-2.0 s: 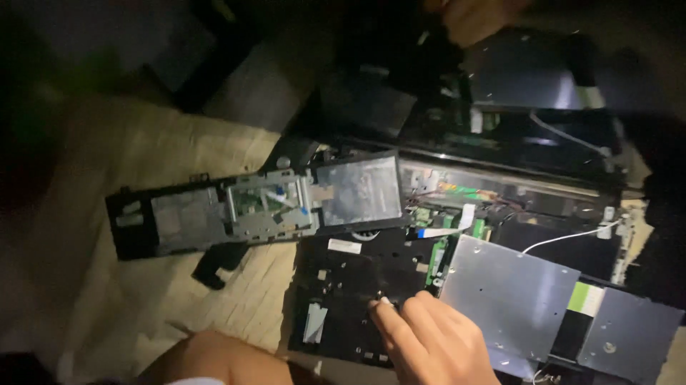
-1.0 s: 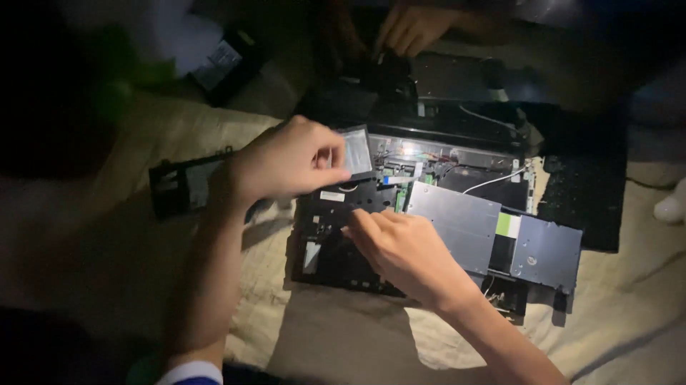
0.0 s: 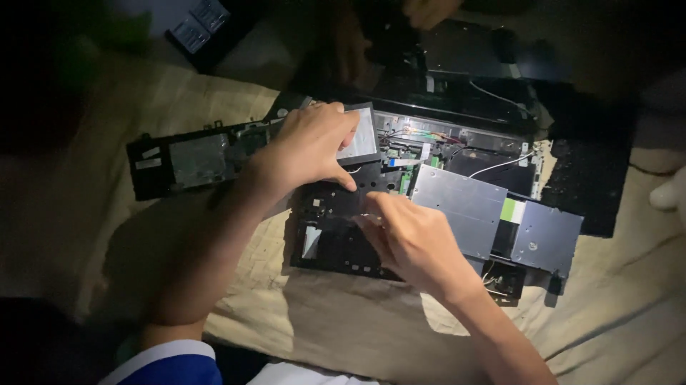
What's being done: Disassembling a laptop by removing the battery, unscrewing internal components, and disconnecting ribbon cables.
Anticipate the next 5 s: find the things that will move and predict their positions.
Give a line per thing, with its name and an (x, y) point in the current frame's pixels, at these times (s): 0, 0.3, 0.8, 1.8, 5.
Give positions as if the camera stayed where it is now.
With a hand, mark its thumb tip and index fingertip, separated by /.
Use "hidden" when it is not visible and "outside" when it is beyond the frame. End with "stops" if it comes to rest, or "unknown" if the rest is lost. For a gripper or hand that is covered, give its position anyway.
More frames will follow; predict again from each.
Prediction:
left hand: (350, 191)/(338, 147) (350, 189)/(338, 145) (346, 183)/(339, 148) (350, 189)/(337, 150) (343, 173)/(334, 153)
right hand: (370, 220)/(365, 203) (369, 220)/(368, 208) (333, 210)/(322, 198) (323, 222)/(326, 222) outside

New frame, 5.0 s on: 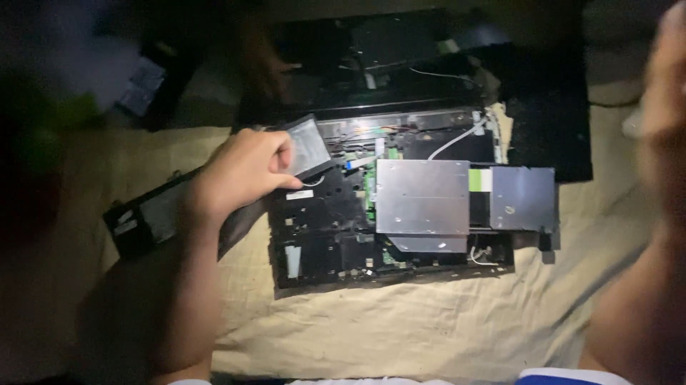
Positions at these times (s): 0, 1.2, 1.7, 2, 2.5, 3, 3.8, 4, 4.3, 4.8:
black palm rest panel with touchpad: (220, 188) (230, 174) (228, 172) (219, 162) (112, 148) (132, 156) (166, 152) (165, 159) stops
silver optical drive assembly: (459, 203) (452, 202) (449, 203) (476, 202) (633, 185) (598, 172) (582, 175) stops
small white-handled screwdriver: hidden hidden hidden hidden (654, 210) (602, 208) (494, 202) (412, 216) (339, 213) (329, 217)
left hand: (294, 189)/(279, 173) (297, 168)/(316, 113) (296, 178)/(308, 108) (277, 168)/(301, 102) (167, 115)/(70, 68) (184, 78)/(146, 33) (231, 121)/(197, 96) (245, 147)/(227, 144) (280, 179)/(273, 178) (290, 198)/(283, 195)
right hand: (657, 68)/(660, 16) (434, 240)/(428, 161) (426, 242)/(425, 161) (447, 238)/(449, 151) (586, 230)/(608, 154) (544, 175)/(577, 141) (490, 212)/(483, 192) (403, 229)/(404, 215) (351, 226)/(357, 224) (357, 234)/(348, 222)

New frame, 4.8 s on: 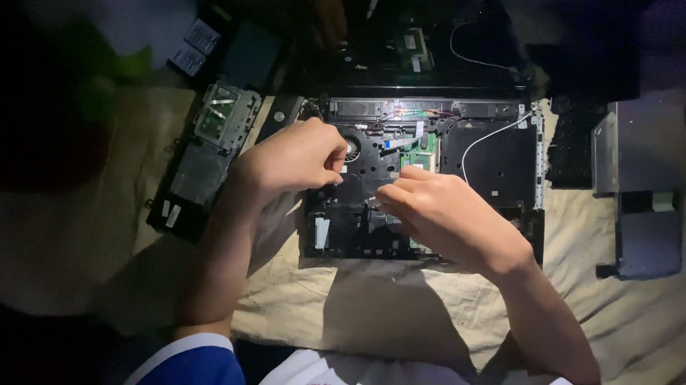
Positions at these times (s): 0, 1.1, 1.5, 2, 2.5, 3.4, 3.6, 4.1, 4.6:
left hand: (333, 179)/(327, 175) (332, 185)/(323, 167) (329, 180)/(326, 168) (340, 208)/(344, 186) (383, 200)/(379, 194) (363, 212)/(370, 196) (367, 215)/(359, 208) (364, 212)/(374, 205) (360, 220)/(367, 205)
right hand: (401, 220)/(394, 206) (393, 214)/(392, 209) (385, 212)/(382, 206) (351, 189)/(386, 211) (374, 181)/(391, 199) (377, 208)/(380, 204) (371, 199)/(381, 203) (385, 235)/(378, 225) (372, 222)/(375, 215)

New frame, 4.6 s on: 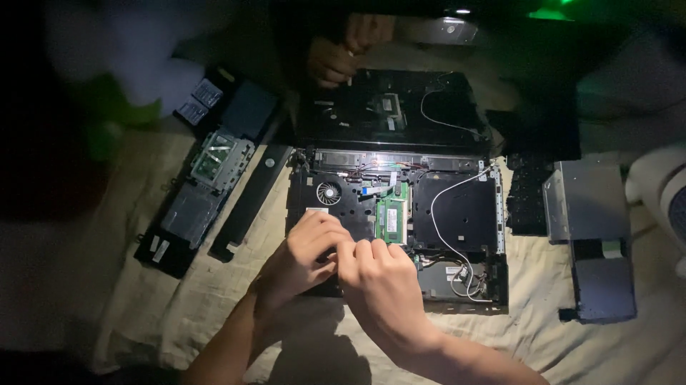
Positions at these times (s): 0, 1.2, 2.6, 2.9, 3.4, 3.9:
left hand: (342, 261)/(348, 247) (343, 252)/(350, 239) (334, 250)/(347, 245) (341, 253)/(349, 246) (338, 249)/(347, 237) (334, 255)/(355, 245)
right hand: (353, 264)/(356, 257) (360, 262)/(361, 243) (333, 247)/(355, 256) (350, 273)/(342, 251) (346, 244)/(357, 247) (356, 260)/(354, 252)

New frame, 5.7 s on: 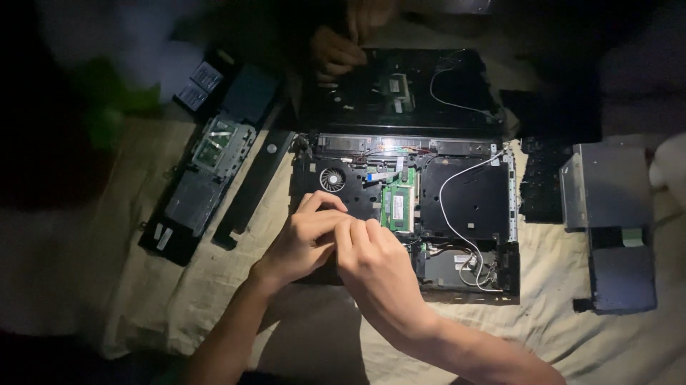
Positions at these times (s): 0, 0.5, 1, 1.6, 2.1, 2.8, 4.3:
small white-handled screwdriver: hidden (317, 222) (320, 214) (318, 228) (316, 235) stops
left hand: (344, 241)/(352, 230) (317, 239)/(317, 217) (317, 212)/(320, 213) (282, 185)/(292, 185) (285, 197)/(292, 186) (290, 204)/(302, 193) (323, 241)/(320, 231)
right hand: (348, 246)/(347, 236) (324, 254)/(313, 224) (329, 221)/(323, 218) (326, 230)/(326, 230) (325, 247)/(320, 231) (325, 244)/(322, 235) (326, 243)/(327, 237)

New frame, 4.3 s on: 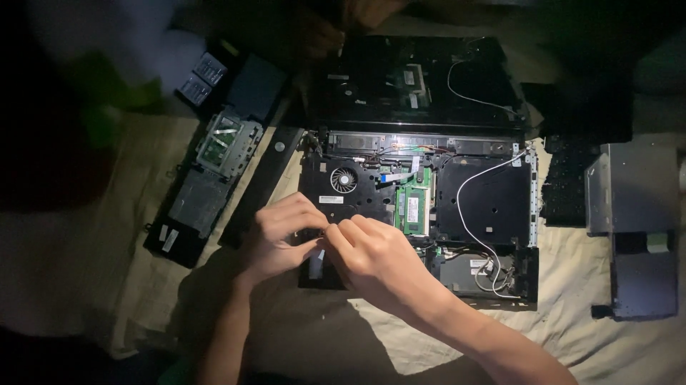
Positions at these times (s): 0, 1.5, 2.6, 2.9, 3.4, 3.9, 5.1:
left hand: (329, 242)/(326, 233) (340, 249)/(332, 239) (330, 237)/(327, 248) (330, 236)/(324, 248) (329, 234)/(325, 247) (328, 232)/(327, 248) (330, 241)/(337, 233)
right hand: (332, 246)/(334, 240) (336, 244)/(332, 232) (337, 227)/(344, 242) (337, 231)/(346, 242) (339, 231)/(342, 240) (335, 232)/(340, 239) (342, 251)/(331, 230)

